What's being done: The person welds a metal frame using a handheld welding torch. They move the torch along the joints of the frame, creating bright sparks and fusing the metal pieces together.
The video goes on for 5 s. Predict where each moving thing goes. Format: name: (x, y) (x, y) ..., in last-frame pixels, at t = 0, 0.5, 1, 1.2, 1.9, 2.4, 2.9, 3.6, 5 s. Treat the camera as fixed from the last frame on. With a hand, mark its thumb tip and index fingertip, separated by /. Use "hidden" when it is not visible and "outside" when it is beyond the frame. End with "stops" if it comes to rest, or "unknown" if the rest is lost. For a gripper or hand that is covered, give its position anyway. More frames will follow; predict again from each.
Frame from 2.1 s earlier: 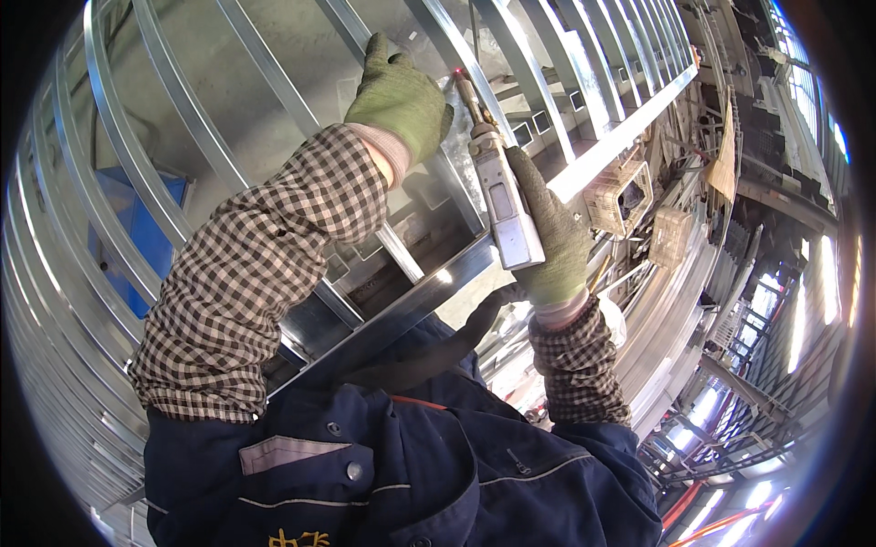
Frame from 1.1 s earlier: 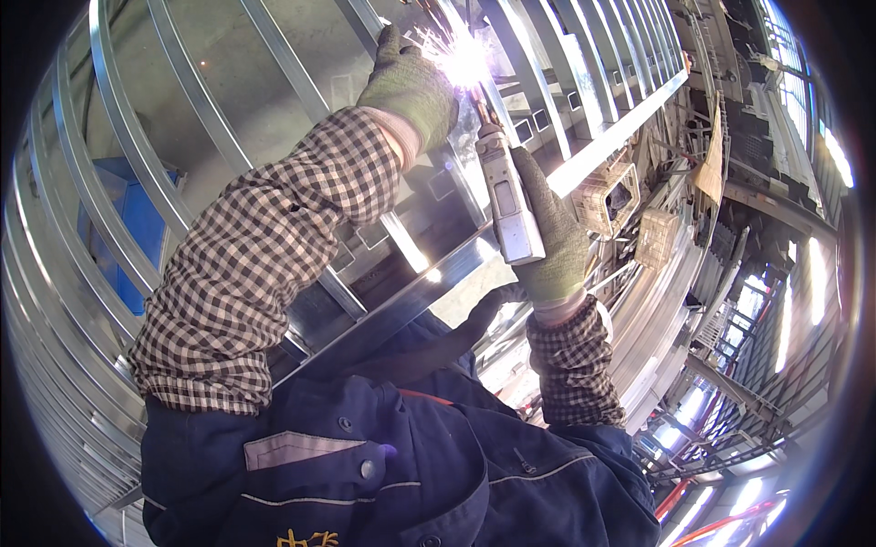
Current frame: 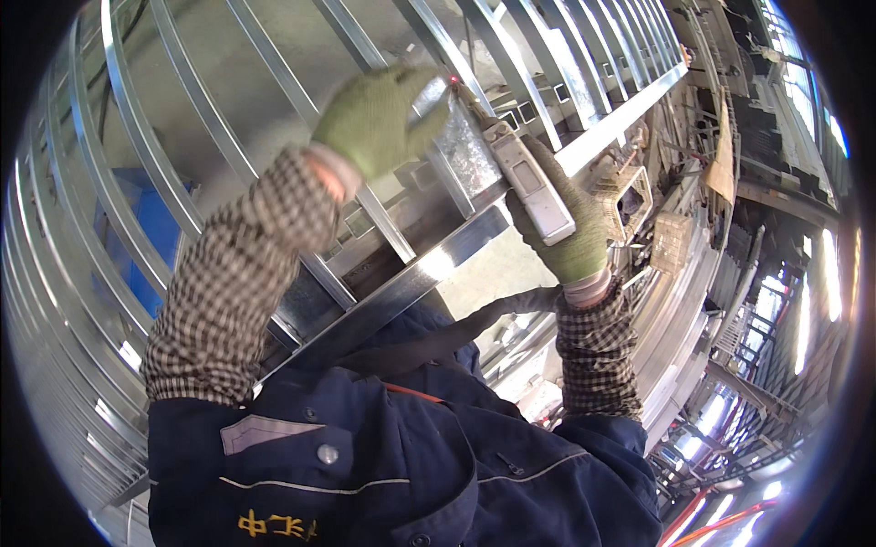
handheld welding torch: (523, 175) (500, 179) (528, 191) (541, 165) (521, 117) (520, 115) (521, 119) (525, 117) (562, 152)
black sleeved torch cable: (445, 338) (460, 321) (454, 338) (464, 347) (486, 317) (485, 313) (482, 317) (492, 315) (552, 284)
left hand: (449, 122)/(433, 82) (439, 350)/(438, 313) (429, 374)/(428, 331) (434, 380)/(433, 340) (471, 347)/(459, 319) (477, 347)/(461, 308) (482, 346)/(460, 312) (490, 346)/(469, 313) (542, 313)/(519, 284)
right hand: (514, 207)/(530, 143) (506, 206)/(512, 142) (512, 213)/(531, 152) (526, 199)/(524, 152) (529, 154)/(506, 126) (525, 152)/(501, 130) (527, 154)/(500, 127) (533, 152)/(510, 137) (581, 187)/(555, 174)

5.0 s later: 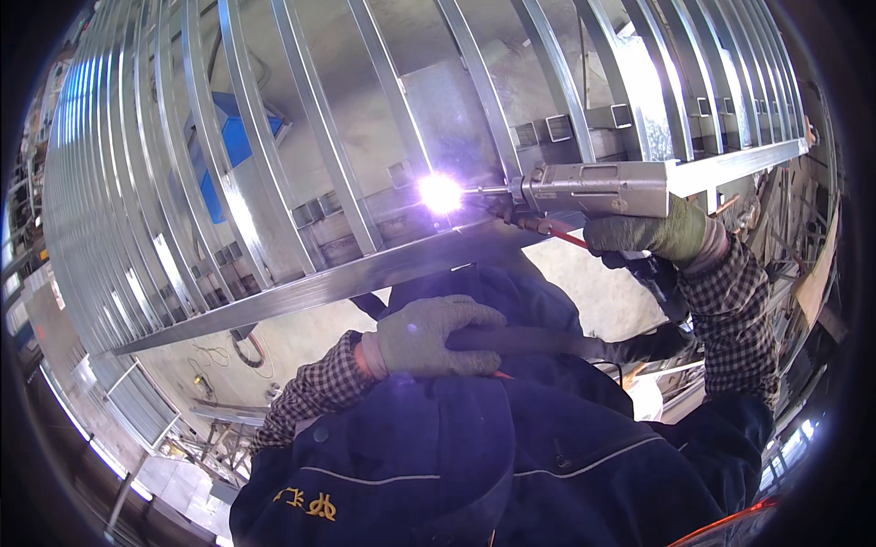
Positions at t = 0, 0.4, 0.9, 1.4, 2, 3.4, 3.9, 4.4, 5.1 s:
handheld welding torch: (589, 189) (588, 186) (587, 184) (587, 165) (670, 74) hidden hidden (719, 13) (666, 29)
black sleeved torch cable: (534, 341) (540, 335) (546, 335) (559, 336) (523, 363) (692, 278) (739, 245) (746, 169) (764, 105)
left hand: (492, 366)/(496, 323) (496, 361)/(502, 317) (505, 361)/(507, 314) (530, 361)/(525, 313) (516, 362)/(502, 328) (620, 302)/(597, 296) (677, 266)/(652, 235) (688, 207)/(666, 171) (517, 63)/(469, 60)
right hand: (593, 240)/(578, 214) (605, 223)/(580, 204) (600, 235)/(576, 201) (620, 201)/(602, 189) (696, 122)/(676, 104) unknown

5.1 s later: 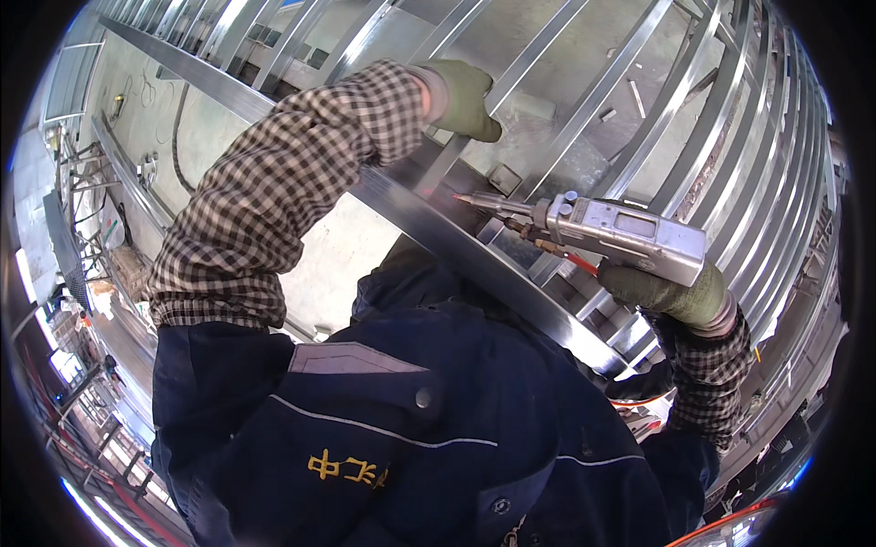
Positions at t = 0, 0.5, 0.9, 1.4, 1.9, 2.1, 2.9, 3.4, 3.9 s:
handheld welding torch: (616, 231) (563, 207) (563, 205) (566, 206) (569, 209) (571, 212) (650, 268) (657, 341) (655, 336)
left hand: (488, 128)/(467, 92) (490, 132)/(473, 106) (490, 133)/(469, 111) (489, 132)/(465, 114) (489, 131)/(464, 113) (489, 133)/(463, 118) (517, 120)/(508, 58) (548, 208)/(596, 146) (552, 214)/(605, 150)
right hand: (610, 288)/(594, 232) (561, 263)/(543, 211) (562, 260)/(541, 208) (567, 259)/(545, 203) (572, 260)/(545, 207) (573, 263)/(548, 214) (638, 318)/(630, 266) (639, 377)/(643, 331) (642, 370)/(635, 330)

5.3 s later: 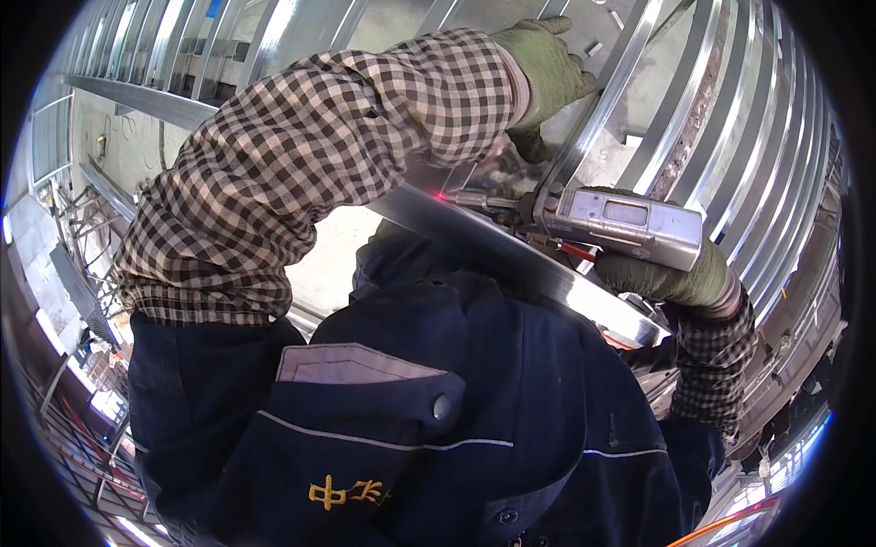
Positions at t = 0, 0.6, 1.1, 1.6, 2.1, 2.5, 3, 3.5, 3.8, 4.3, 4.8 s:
handheld welding torch: (616, 223) (624, 218) (623, 218) (623, 219) (626, 220) (626, 220) (653, 246) (637, 241) stops
left hand: (527, 141)/(581, 78) (535, 147)/(582, 75) (526, 138)/(575, 74) (526, 140)/(577, 71) (523, 138)/(572, 71) (524, 133)/(574, 67) (566, 128)/(569, 97) (546, 144)/(520, 118) (555, 142)/(525, 117) (549, 138)/(527, 122) (557, 143)/(551, 144)
right hand: (607, 278)/(585, 222) (611, 274)/(596, 215) (613, 275)/(598, 218) (611, 273)/(595, 218) (611, 272)/(594, 220) (614, 271)/(600, 223) (639, 295)/(639, 245) (624, 290)/(614, 233) (624, 295)/(612, 231) (631, 291)/(615, 233) (633, 287)/(621, 239)

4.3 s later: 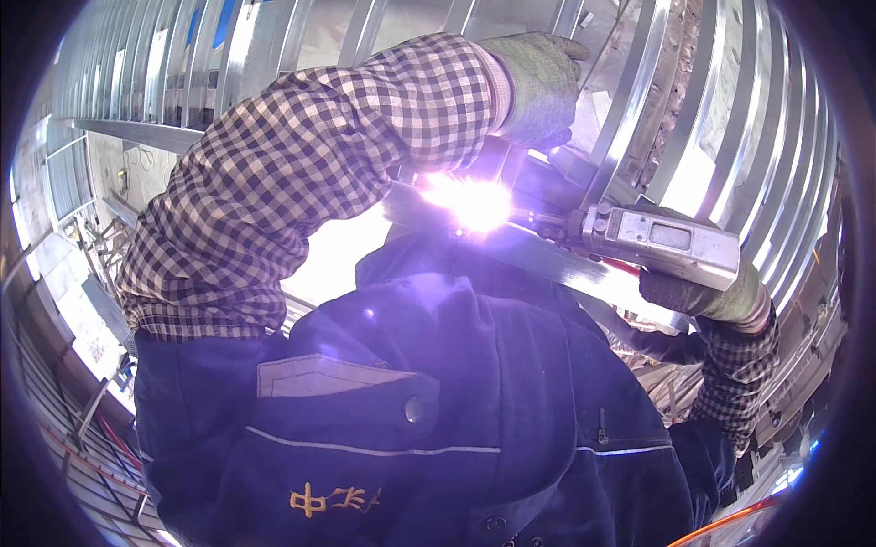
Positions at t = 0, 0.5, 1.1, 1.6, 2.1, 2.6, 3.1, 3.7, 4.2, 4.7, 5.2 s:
handheld welding torch: (654, 239) (657, 241) (659, 246) (658, 248) (705, 240) (679, 259) (579, 258) (546, 247) (545, 261) (564, 263) (615, 259)
left hand: (550, 124)/(524, 110) (559, 129)/(554, 131) (561, 104)/(572, 104) (555, 123)/(566, 117) (523, 78)/(551, 17) (615, 94)/(624, 33) (603, 97)/(610, 45) (599, 106)/(612, 54) (607, 117)/(615, 65) (616, 123)/(623, 72) (614, 121)/(608, 70)
right hand: (646, 295)/(626, 227) (649, 290)/(634, 234) (652, 291)/(638, 240) (652, 291)/(638, 247) (682, 285)/(686, 268) (646, 275)/(658, 258) (550, 263)/(617, 233) (524, 264)/(586, 227) (491, 272)/(588, 239) (535, 280)/(608, 238) (574, 253)/(650, 225)

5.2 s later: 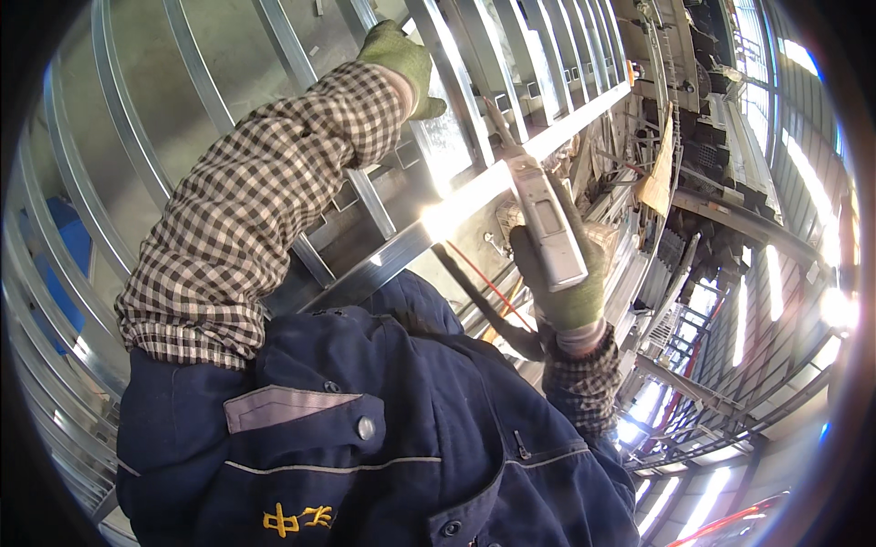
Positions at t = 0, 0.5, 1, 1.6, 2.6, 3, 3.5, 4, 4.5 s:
handheld welding torch: (542, 216) (466, 162) (456, 161) (455, 167) (495, 157) (503, 137) (498, 130) (500, 130) (505, 115)
left hand: (434, 109)/(392, 72) (436, 107)/(391, 76) (436, 106)/(414, 64) (436, 105)/(414, 76) (357, 27)/outside (358, 30)/outside stops
right hand: (516, 235)/(543, 179) (455, 185)/(487, 130) (446, 187)/(480, 125) (446, 192)/(479, 133) (483, 184)/(486, 137) (500, 166)/(481, 137) (503, 158)/(479, 139) (504, 160)/(480, 144) (512, 141)/(490, 140)

